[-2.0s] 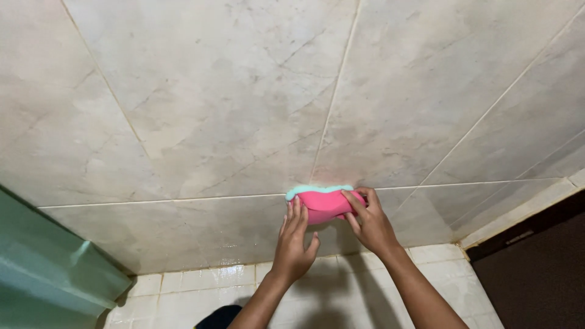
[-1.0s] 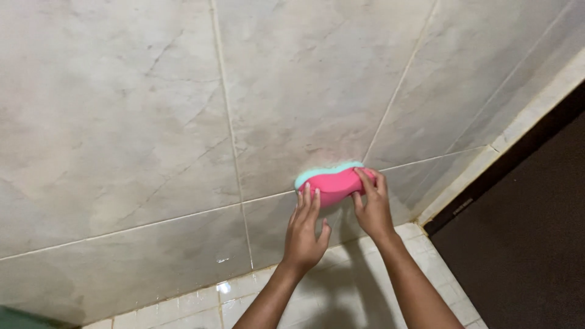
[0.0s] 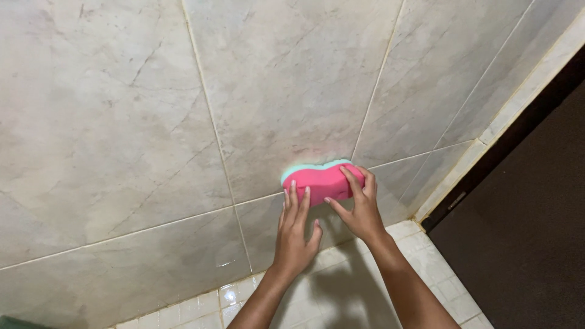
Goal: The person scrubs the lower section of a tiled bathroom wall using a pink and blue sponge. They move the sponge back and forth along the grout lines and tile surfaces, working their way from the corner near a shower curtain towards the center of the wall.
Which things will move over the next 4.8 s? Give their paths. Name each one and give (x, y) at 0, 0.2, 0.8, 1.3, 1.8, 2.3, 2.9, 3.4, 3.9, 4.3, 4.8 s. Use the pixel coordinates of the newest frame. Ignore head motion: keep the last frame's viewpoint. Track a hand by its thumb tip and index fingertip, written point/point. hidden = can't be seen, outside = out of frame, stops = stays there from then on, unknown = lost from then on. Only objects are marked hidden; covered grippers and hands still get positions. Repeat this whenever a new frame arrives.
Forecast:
pink and blue sponge: (321, 182) (318, 190) (317, 185) (312, 186) (293, 212) (261, 223) (217, 230) (198, 238) (186, 246) (155, 238) (187, 245)
left hand: (317, 224)/(306, 187) (314, 226)/(300, 191) (311, 227)/(297, 192) (305, 229)/(294, 193) (285, 248)/(275, 215) (254, 254)/(239, 227) (213, 260)/(188, 236) (192, 272)/(163, 247) (181, 279)/(151, 256) (149, 270)/(110, 248) (177, 278)/(147, 258)
right hand: (327, 201)/(343, 167) (324, 206)/(337, 173) (325, 201)/(336, 170) (322, 202)/(328, 173) (304, 224)/(307, 199) (276, 234)/(277, 209) (235, 238)/(233, 212) (227, 244)/(218, 222) (210, 258)/(203, 233) (188, 250)/(172, 227) (215, 252)/(201, 237)

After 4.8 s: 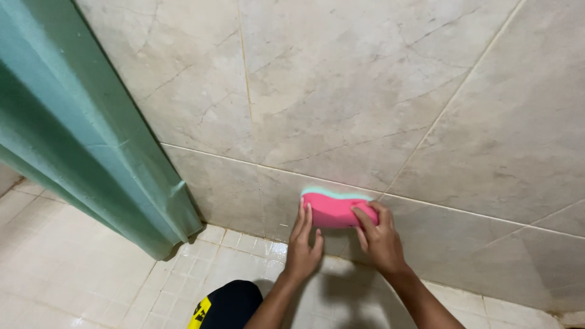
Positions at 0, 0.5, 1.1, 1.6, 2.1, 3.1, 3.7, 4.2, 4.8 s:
pink and blue sponge: (338, 208) (354, 226) (399, 228) (434, 219) (469, 255) (480, 257) (424, 230) (348, 195) (257, 170)
left hand: (318, 231)/(306, 202) (335, 251)/(333, 217) (375, 253)/(379, 221) (410, 249)/(417, 215) (440, 281)/(452, 250) (455, 288)/(470, 253) (402, 257)/(403, 219) (327, 221)/(320, 186) (240, 207)/(226, 172)
right hand: (356, 228)/(353, 209) (366, 246)/(371, 223) (412, 246)/(418, 227) (457, 238)/(467, 217) (484, 274)/(490, 257) (493, 278)/(503, 259) (436, 250)/(446, 227) (363, 216)/(371, 192) (276, 188)/(280, 165)

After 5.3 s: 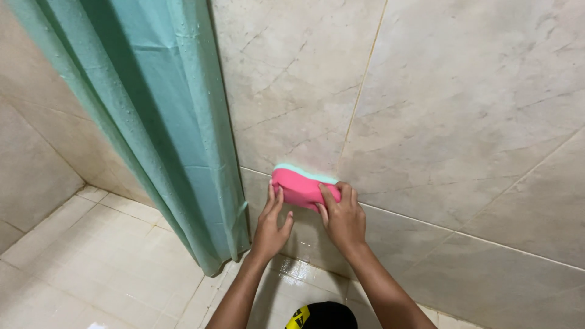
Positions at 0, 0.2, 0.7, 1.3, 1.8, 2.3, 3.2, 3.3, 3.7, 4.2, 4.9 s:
pink and blue sponge: (304, 187) (309, 192) (335, 217) (388, 232) (387, 229) (340, 226) (362, 228) (368, 232) (399, 265) (433, 258) (441, 263)
left hand: (290, 213)/(279, 184) (297, 217)/(286, 190) (323, 241)/(316, 212) (387, 263)/(368, 230) (379, 261)/(364, 224) (335, 253)/(317, 220) (358, 258)/(343, 227) (365, 262)/(350, 232) (398, 301)/(387, 265) (417, 283)/(408, 251) (424, 283)/(414, 253)
right hand: (318, 205)/(322, 184) (323, 211)/(326, 191) (352, 233)/(352, 214) (404, 255)/(406, 233) (406, 255)/(392, 243) (353, 254)/(339, 236) (384, 255)/(367, 241) (387, 258)/(372, 244) (420, 296)/(404, 279) (451, 283)/(445, 266) (457, 286)/(466, 266)

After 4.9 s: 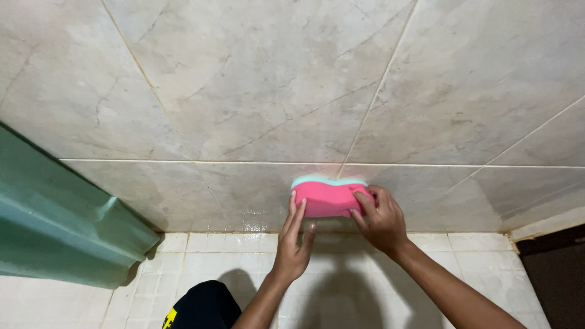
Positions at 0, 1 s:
pink and blue sponge: (331, 196) (313, 193)
left hand: (314, 225)/(302, 197) (298, 223)/(279, 190)
right hand: (352, 212)/(356, 191) (338, 207)/(336, 188)

